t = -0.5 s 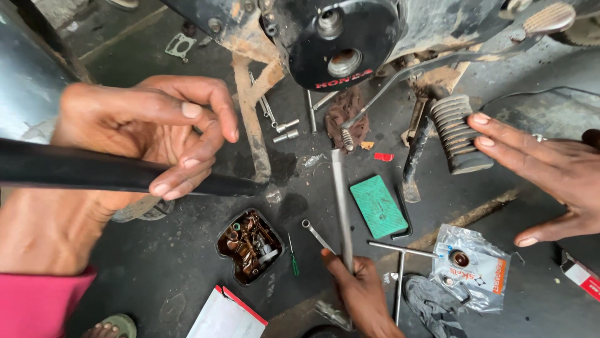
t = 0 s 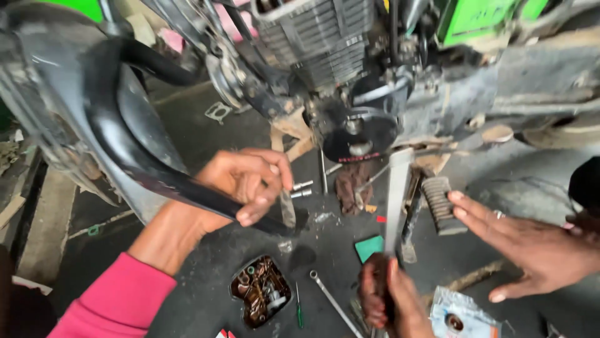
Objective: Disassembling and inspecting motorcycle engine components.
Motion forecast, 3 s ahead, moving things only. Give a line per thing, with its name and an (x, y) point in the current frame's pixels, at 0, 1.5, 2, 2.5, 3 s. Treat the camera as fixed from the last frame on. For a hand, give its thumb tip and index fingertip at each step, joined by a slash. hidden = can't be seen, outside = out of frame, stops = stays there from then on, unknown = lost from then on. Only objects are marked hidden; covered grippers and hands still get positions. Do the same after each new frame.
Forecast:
L-shaped steel socket wrench: (392, 230) (466, 153) (426, 151) (415, 156) (422, 164)
left hand: (269, 173)/(283, 185) (263, 163)/(274, 181) (296, 280)/(303, 288) (365, 163)/(383, 181) (362, 165)/(387, 173)
right hand: (394, 261)/(371, 285) (496, 108)/(469, 161) (468, 109)/(451, 151) (473, 110)/(457, 136) (487, 120)/(470, 158)

